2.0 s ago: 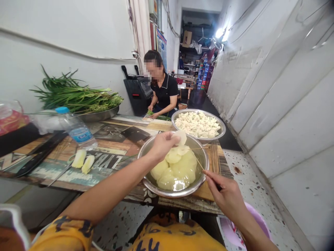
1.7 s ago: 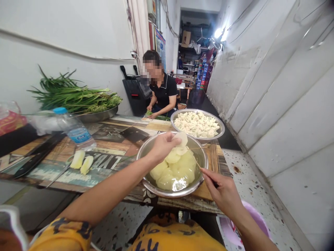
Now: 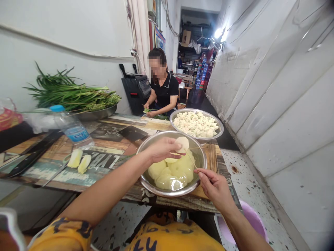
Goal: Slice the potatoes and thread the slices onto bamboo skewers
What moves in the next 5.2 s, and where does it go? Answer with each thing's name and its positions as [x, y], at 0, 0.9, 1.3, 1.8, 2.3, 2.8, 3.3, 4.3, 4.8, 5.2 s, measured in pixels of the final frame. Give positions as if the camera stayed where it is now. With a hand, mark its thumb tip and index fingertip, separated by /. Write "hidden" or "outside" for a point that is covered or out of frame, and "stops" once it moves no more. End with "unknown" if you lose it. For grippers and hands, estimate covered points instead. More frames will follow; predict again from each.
thin bamboo skewer: [192, 162] [194, 159] [195, 159] [194, 159] [192, 154] [193, 154] [202, 152] [204, 152] [198, 164] [194, 163]
round pale potato slice: [183, 144] [186, 146] [186, 144] [187, 147] [192, 151] [194, 152] [202, 149] [202, 151] [196, 163] [193, 164]
left hand: [185, 146]/[185, 148] [187, 147]/[186, 149] [187, 145]/[185, 148] [189, 146]/[187, 150] [193, 152]/[191, 156] [193, 152]/[193, 155] [189, 177]/[193, 172] [190, 165]/[191, 167] [184, 135]/[179, 139] [182, 135]/[179, 135]
right hand: [199, 174]/[194, 172] [204, 173]/[194, 169] [201, 177]/[197, 168] [199, 173]/[193, 171] [198, 165]/[193, 167] [202, 170]/[197, 168] [209, 168]/[204, 166] [211, 170]/[206, 168] [207, 179]/[202, 179] [203, 181]/[198, 179]

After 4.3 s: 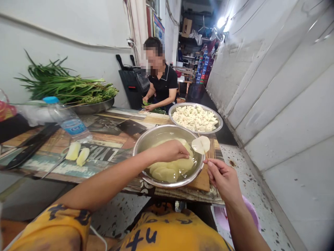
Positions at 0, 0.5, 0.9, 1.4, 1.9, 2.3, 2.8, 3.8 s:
thin bamboo skewer: [202, 145] [196, 157] [193, 157] [193, 155] [195, 153] [192, 156] stops
round pale potato slice: [201, 144] [194, 156] [191, 157] [192, 156] [195, 152] [191, 154] [194, 152] [190, 154]
left hand: [189, 158]/[189, 160] [182, 129]/[178, 132] [181, 128]/[178, 129] [181, 131]/[178, 131] [183, 133]/[180, 133] [182, 132]/[180, 131] [181, 131]/[177, 131] [177, 130]/[173, 130]
right hand: [209, 163]/[204, 162] [205, 172]/[200, 172] [201, 174]/[196, 171] [201, 173]/[195, 171] [205, 167]/[198, 170] [199, 174]/[196, 170] [203, 168]/[197, 170] [200, 176]/[195, 166]

